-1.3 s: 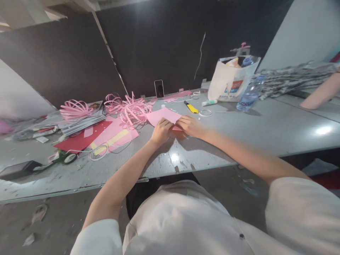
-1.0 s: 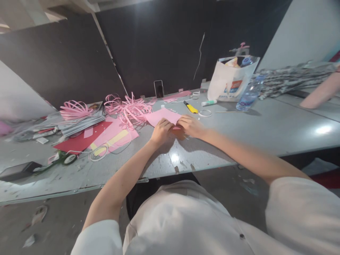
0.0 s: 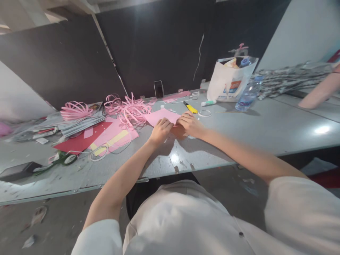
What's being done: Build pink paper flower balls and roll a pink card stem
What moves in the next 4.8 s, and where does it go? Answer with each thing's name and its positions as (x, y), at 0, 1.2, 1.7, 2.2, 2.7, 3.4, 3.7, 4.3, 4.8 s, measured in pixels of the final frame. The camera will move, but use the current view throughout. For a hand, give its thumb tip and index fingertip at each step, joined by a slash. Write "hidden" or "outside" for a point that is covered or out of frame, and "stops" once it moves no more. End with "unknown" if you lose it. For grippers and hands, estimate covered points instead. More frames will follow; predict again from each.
pink card sheet: (163, 116) (162, 116) (162, 116) (163, 116) (164, 127) (163, 139) (162, 141) (157, 145) (157, 144)
left hand: (172, 127)/(173, 128) (172, 127)/(173, 130) (172, 127)/(172, 129) (172, 128)/(172, 130) (171, 141)/(170, 144) (168, 163)/(172, 167) (167, 166)/(171, 169) (170, 177)/(174, 167) (173, 178)/(175, 166)
right hand: (177, 125)/(176, 126) (178, 125)/(175, 127) (177, 125)/(175, 126) (177, 126)/(177, 127) (178, 140)/(177, 142) (181, 161)/(174, 164) (182, 168)/(171, 166) (183, 173)/(169, 167) (183, 175)/(168, 165)

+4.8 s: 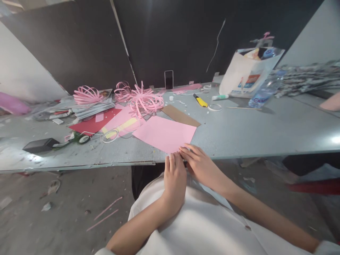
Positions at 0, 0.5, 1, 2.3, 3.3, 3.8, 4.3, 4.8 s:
pink card sheet: (165, 132) (163, 133) (162, 134) (159, 135) (157, 131) stops
left hand: (178, 164)/(181, 154) (179, 163)/(180, 154) (179, 163)/(179, 152) (174, 160)/(177, 154) (164, 144)/(169, 137) (162, 144)/(168, 136) (163, 144)/(167, 135) (161, 140)/(166, 135)
right hand: (188, 163)/(175, 152) (188, 163)/(175, 154) (190, 163)/(175, 150) (186, 164)/(174, 151) (174, 161)/(170, 145) (169, 160)/(168, 142) (167, 158)/(166, 140) (163, 156)/(162, 137)

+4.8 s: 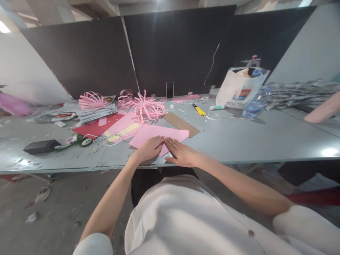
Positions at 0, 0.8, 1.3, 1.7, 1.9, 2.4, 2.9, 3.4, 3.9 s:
left hand: (162, 145)/(167, 140) (163, 156)/(170, 153) (161, 157)/(169, 155) (165, 154)/(169, 155) (165, 154)/(169, 155) (164, 154)/(168, 152) (162, 155)/(167, 153) (163, 154)/(167, 150) (159, 152)/(166, 149)
right hand: (164, 160)/(164, 142) (163, 160)/(163, 141) (163, 160)/(162, 141) (168, 161)/(166, 144) (168, 160)/(165, 144) (165, 156)/(164, 142) (162, 153)/(161, 139) (164, 157)/(163, 140) (170, 167)/(170, 146)

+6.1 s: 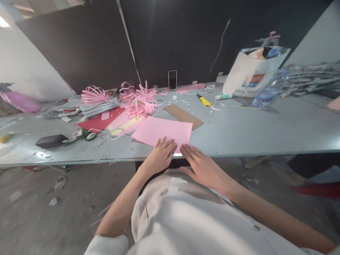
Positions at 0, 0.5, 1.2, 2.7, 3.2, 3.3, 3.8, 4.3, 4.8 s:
pink card sheet: (163, 131) (166, 126) (170, 126) stops
left hand: (172, 152)/(178, 146) (174, 147)/(180, 140) (179, 146)/(180, 139) (176, 144)/(180, 138) (173, 143)/(180, 138) (173, 143)/(180, 137) (174, 142)/(181, 137) (173, 142)/(178, 133) (173, 150)/(179, 143)
right hand: (181, 167)/(179, 150) (178, 154)/(176, 141) (183, 162)/(177, 149) (182, 161)/(177, 146) (178, 156)/(178, 142) (178, 157)/(178, 142) (181, 159)/(178, 147) (178, 156)/(176, 142) (176, 153)/(176, 140)

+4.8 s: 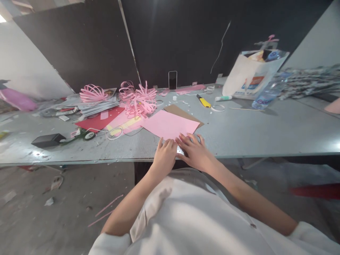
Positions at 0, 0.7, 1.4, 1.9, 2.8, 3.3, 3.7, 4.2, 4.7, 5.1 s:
pink card sheet: (171, 125) (164, 130) (163, 129) (163, 125) (168, 127) (171, 124) (175, 124) (173, 122) stops
left hand: (173, 151)/(178, 144) (172, 155)/(179, 146) (173, 151)/(177, 149) (173, 149)/(175, 146) (179, 155)/(179, 144) (179, 152)/(181, 143) (178, 151)/(179, 141) (178, 152)/(179, 140) (178, 151)/(178, 140) (180, 149)/(177, 139)
right hand: (176, 154)/(175, 141) (183, 156)/(180, 146) (179, 153)/(177, 145) (179, 148)/(176, 144) (182, 150)/(177, 145) (180, 149)/(177, 142) (180, 151)/(176, 141) (178, 149)/(176, 140) stops

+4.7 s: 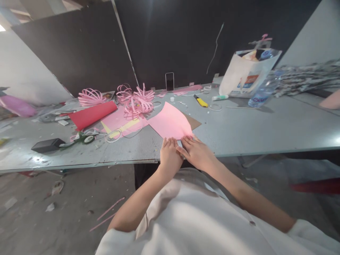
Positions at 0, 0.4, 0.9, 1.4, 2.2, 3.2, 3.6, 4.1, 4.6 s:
left hand: (177, 151)/(177, 140) (178, 149)/(176, 139) (180, 147)/(177, 136) (178, 144)/(173, 132) (178, 146)/(176, 137) (174, 135)/(174, 126) (173, 134)/(171, 128) (170, 127)/(171, 129) (169, 128)/(171, 131)
right hand: (176, 149)/(179, 140) (176, 146)/(180, 140) (175, 142)/(179, 136) (178, 143)/(179, 135) (177, 140)/(177, 135) (178, 134)/(175, 127) (179, 133)/(176, 127) (179, 135)/(176, 130) (180, 134)/(177, 130)

